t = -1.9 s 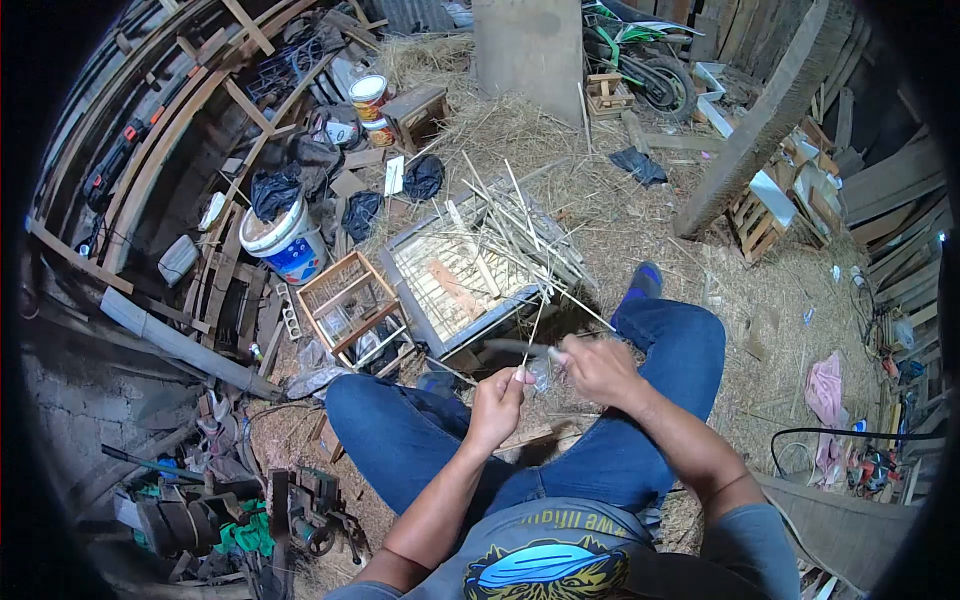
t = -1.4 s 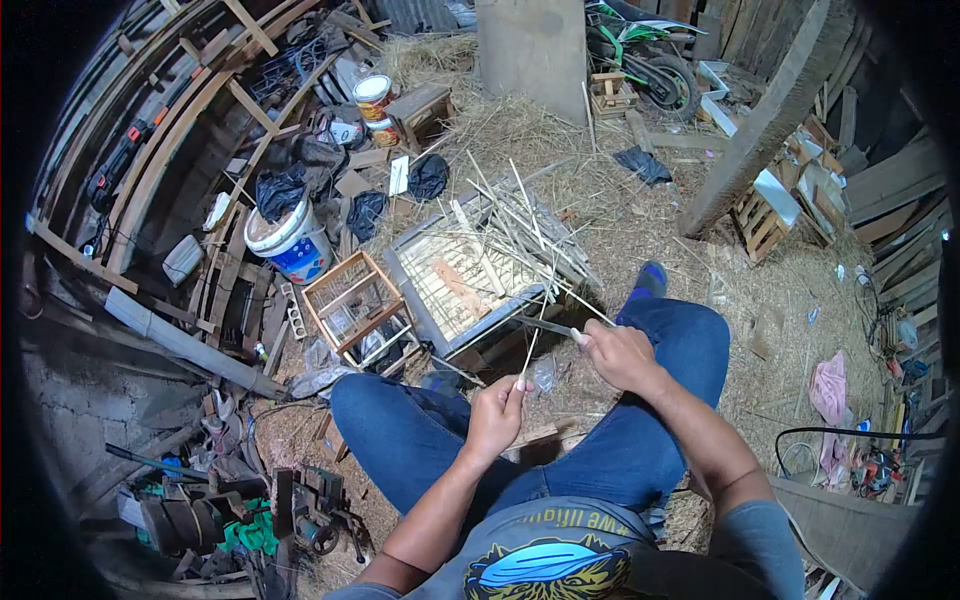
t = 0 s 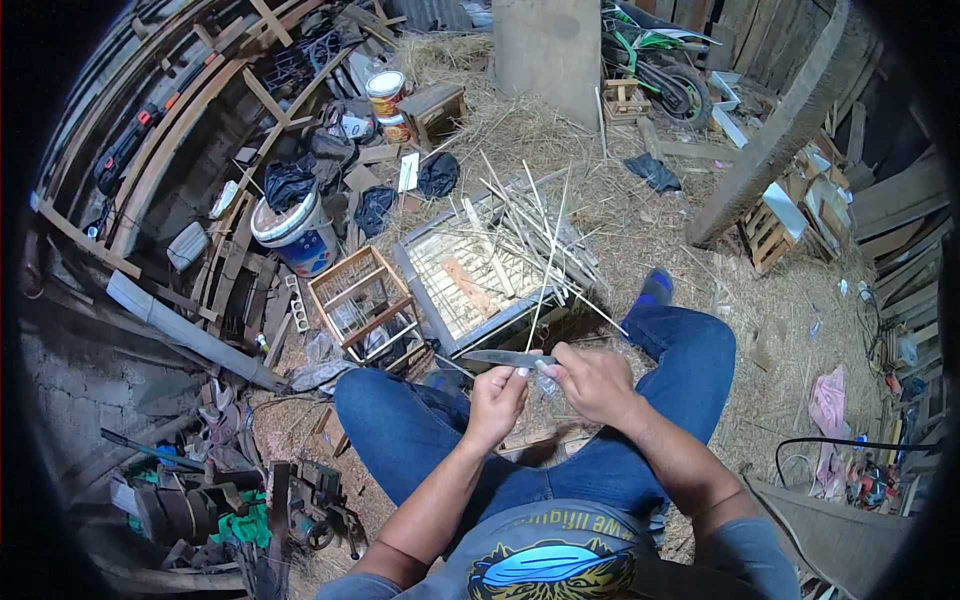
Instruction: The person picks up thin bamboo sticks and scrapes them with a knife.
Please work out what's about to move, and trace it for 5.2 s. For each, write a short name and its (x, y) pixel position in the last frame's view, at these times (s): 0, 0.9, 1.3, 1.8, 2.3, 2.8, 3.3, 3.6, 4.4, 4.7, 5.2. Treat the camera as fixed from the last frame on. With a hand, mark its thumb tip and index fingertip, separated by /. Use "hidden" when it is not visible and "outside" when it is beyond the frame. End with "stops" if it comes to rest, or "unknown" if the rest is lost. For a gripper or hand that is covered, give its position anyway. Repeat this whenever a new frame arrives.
thin bamboo stick: (545, 288) (550, 302) (542, 295) (544, 309) (545, 322) (536, 323) (540, 317) (538, 312) (534, 318) (539, 309) (539, 324)
knife with pale handle: (531, 360) (530, 373) (532, 361) (547, 339) (561, 304) (561, 301) (533, 355) (540, 349) (536, 347) (539, 346) (573, 307)
left hand: (525, 367)/(539, 358) (520, 381)/(532, 371) (519, 374)/(528, 360) (523, 388)/(530, 372) (523, 393)/(530, 378) (527, 355)/(537, 361) (524, 358)/(529, 374) (524, 355)/(530, 369) (523, 358)/(540, 362) stops
right hand: (549, 369)/(565, 367) (547, 370)/(558, 367) (548, 363)/(564, 359) (561, 340)/(576, 344) (567, 312)/(576, 322) (559, 316)/(562, 325) (544, 361)/(555, 354) (550, 354)/(560, 348) (547, 352)/(558, 347) (549, 350)/(561, 347) (587, 312)/(592, 311)

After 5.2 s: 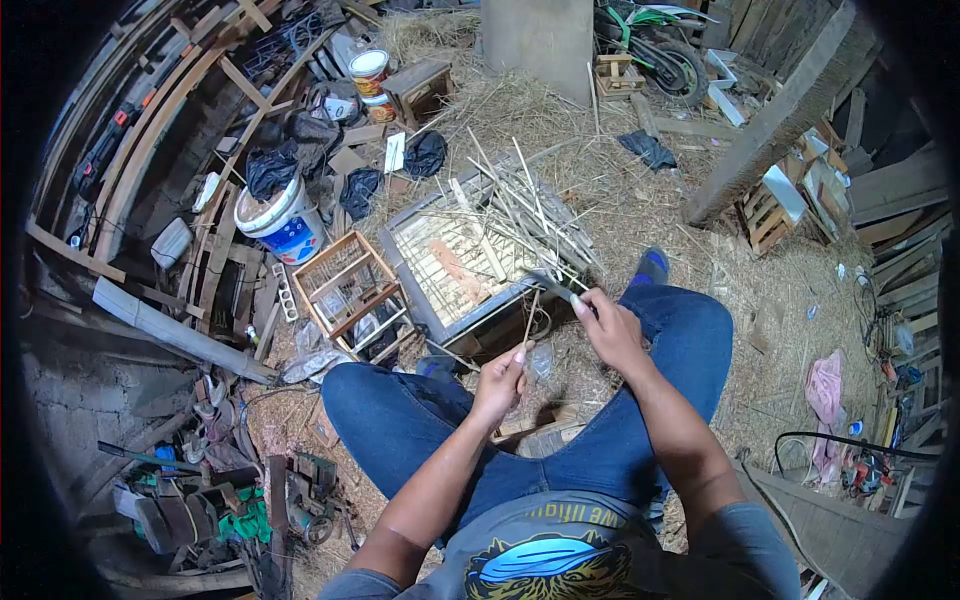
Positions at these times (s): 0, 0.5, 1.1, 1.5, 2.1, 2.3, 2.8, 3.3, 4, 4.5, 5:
thin bamboo stick: (533, 312) (532, 300) (541, 306) (544, 312) (522, 335) (519, 334) (519, 339) (524, 356) stops
knife with pale handle: (569, 295) (536, 342) (544, 316) (566, 272) (537, 318) (525, 343) (546, 320) (554, 297) (533, 336) (530, 340) (539, 321)
left hand: (523, 354)/(532, 346) (518, 350)/(531, 361) (524, 359)/(533, 368) (522, 364)/(532, 375) (516, 343)/(527, 332) (513, 347)/(526, 330) (512, 349)/(525, 330) (518, 364)/(531, 339) (522, 355)/(537, 341) (513, 353)/(527, 331) (518, 355)/(535, 334)
right hand: (584, 301)/(588, 299) (549, 350)/(555, 341) (557, 315)/(567, 318) (568, 285)/(574, 291) (544, 322)/(554, 329) (536, 347)/(549, 345) (557, 323)/(571, 323) (565, 304)/(579, 307) (545, 338)/(558, 335) (543, 347)/(553, 342) (542, 324)/(546, 325)

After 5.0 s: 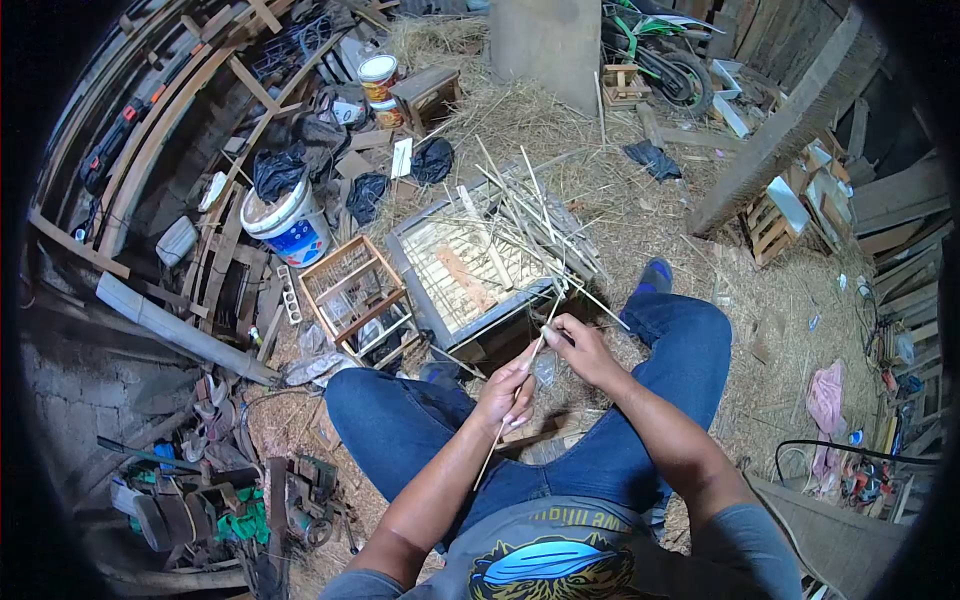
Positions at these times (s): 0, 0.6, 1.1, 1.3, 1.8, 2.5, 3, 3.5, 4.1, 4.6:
thin bamboo stick: (530, 364) (522, 366) (521, 368) (521, 372) (521, 372) (520, 381) (512, 385) (514, 383) (533, 382) (512, 392)
knife with pale handle: (546, 328) (537, 350) (537, 350) (537, 351) (557, 327) (544, 341) (562, 312) (538, 348) (573, 290) (550, 330)
right hand: (549, 332)/(552, 333) (550, 355)/(559, 351) (549, 354)/(560, 352) (551, 354)/(562, 352) (564, 335)/(576, 335) (554, 345)/(565, 343) (571, 317)/(580, 321) (548, 352)/(558, 349) (555, 313)/(563, 324) (556, 339)/(539, 317)

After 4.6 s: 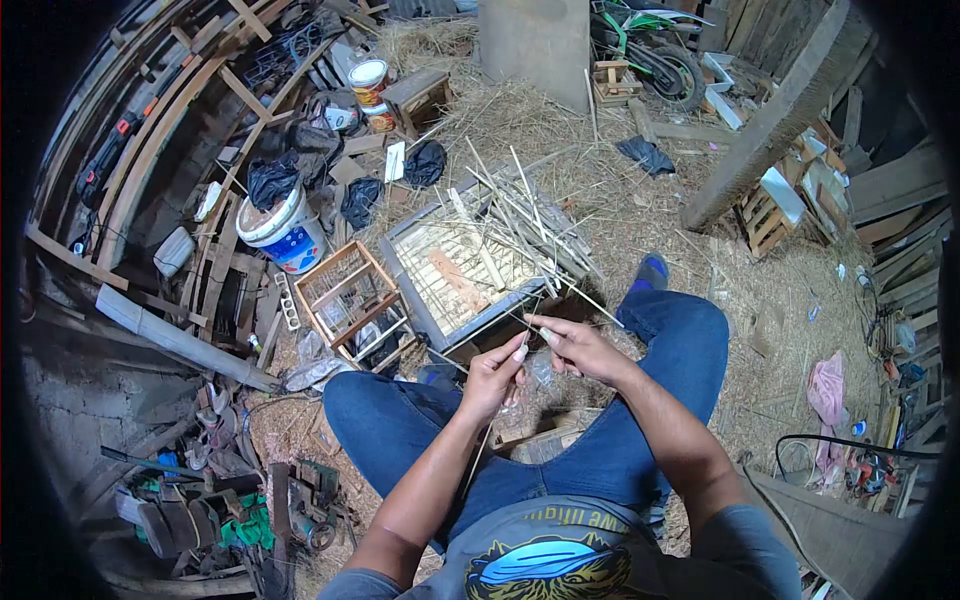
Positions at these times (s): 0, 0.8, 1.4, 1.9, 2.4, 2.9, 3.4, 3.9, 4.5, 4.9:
knife with pale handle: (540, 330) (579, 276) (575, 278) (539, 328) (548, 311) (529, 345) (527, 346) (531, 342) (525, 348) (553, 316)
left hand: (522, 352)/(527, 335) (521, 349)/(533, 340) (527, 353)/(539, 351) (515, 351)/(529, 333) (512, 356)/(526, 337) (511, 355)/(527, 335) (510, 356)/(525, 335) stops
right hand: (545, 339)/(528, 318) (588, 284)/(573, 277) (557, 294)/(554, 306) (547, 336)/(558, 337) (557, 316)/(571, 321) (538, 347)/(548, 346) (537, 349)/(547, 347) (542, 342)/(555, 342) (537, 352)/(547, 350) (559, 325)/(566, 330)

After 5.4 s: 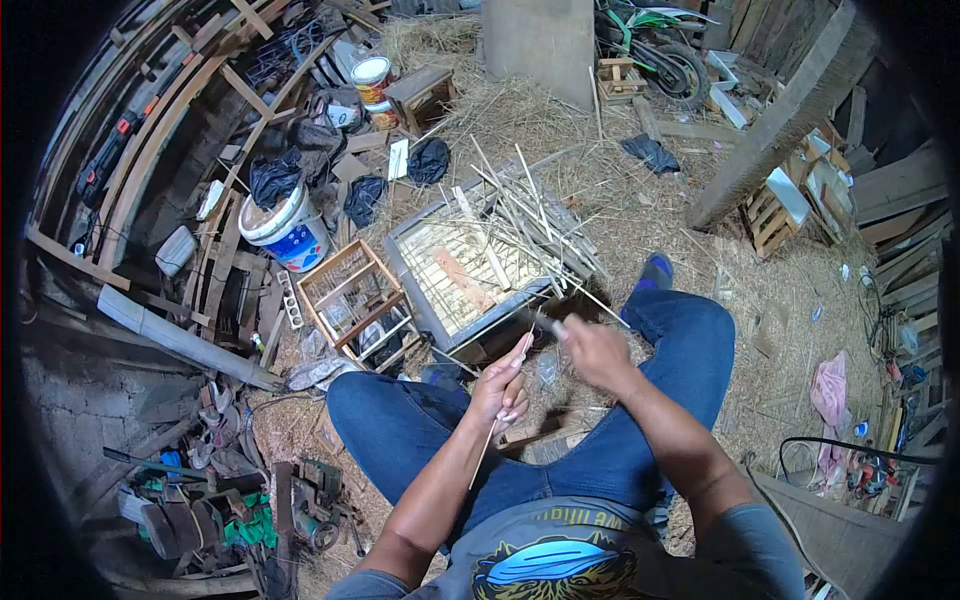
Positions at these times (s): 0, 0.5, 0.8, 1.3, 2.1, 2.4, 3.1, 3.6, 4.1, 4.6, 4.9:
knife with pale handle: (552, 325) (534, 333) (537, 336) (566, 296) (530, 334) (536, 329) (530, 344) (561, 296) (551, 316) (533, 342) (570, 292)
right hand: (565, 330)/(572, 332) (546, 337)/(557, 338) (547, 339)/(559, 341) (577, 301)/(585, 310) (539, 333)/(551, 337) (544, 333)/(557, 338) (541, 348)/(552, 348) (568, 309)/(577, 314) (562, 319)/(572, 325) (542, 346)/(552, 346) (578, 302)/(588, 309)

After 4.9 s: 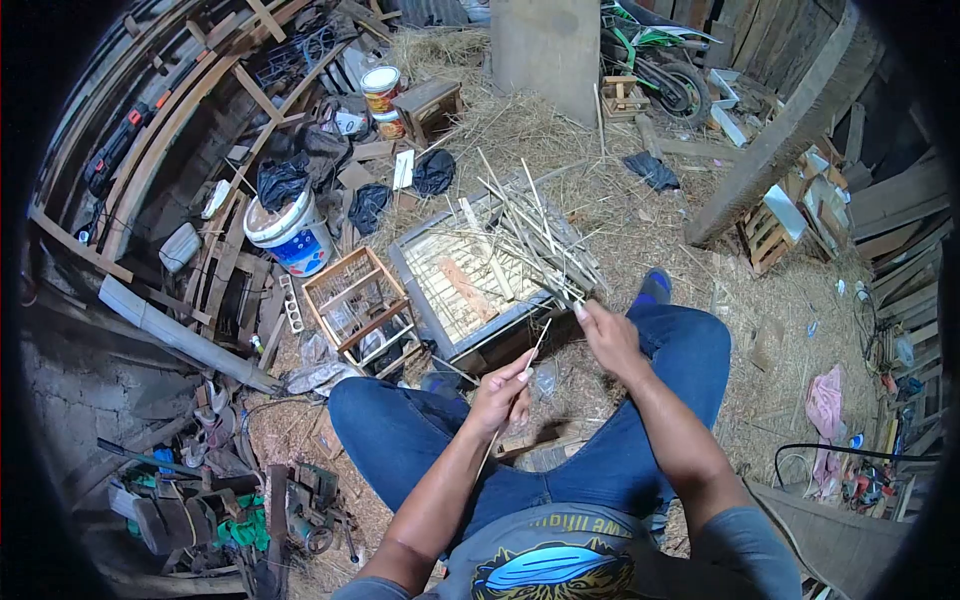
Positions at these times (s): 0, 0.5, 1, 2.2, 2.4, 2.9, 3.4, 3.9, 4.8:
thin bamboo stick: (509, 402) (514, 401) (506, 405) (503, 417) (503, 413) (500, 419) (499, 418) (497, 424) (512, 404)
knife with pale handle: (573, 301) (558, 313) (544, 346) (556, 326) (553, 327) (538, 352) (532, 357) (569, 317) (550, 314)
right hand: (581, 312)/(590, 319) (557, 322)/(558, 332) (552, 350)/(564, 349) (564, 330)/(577, 337) (561, 331)/(573, 341) (549, 356)/(561, 356) (543, 359)/(555, 361) (575, 324)/(587, 333) (539, 320)/(547, 328)

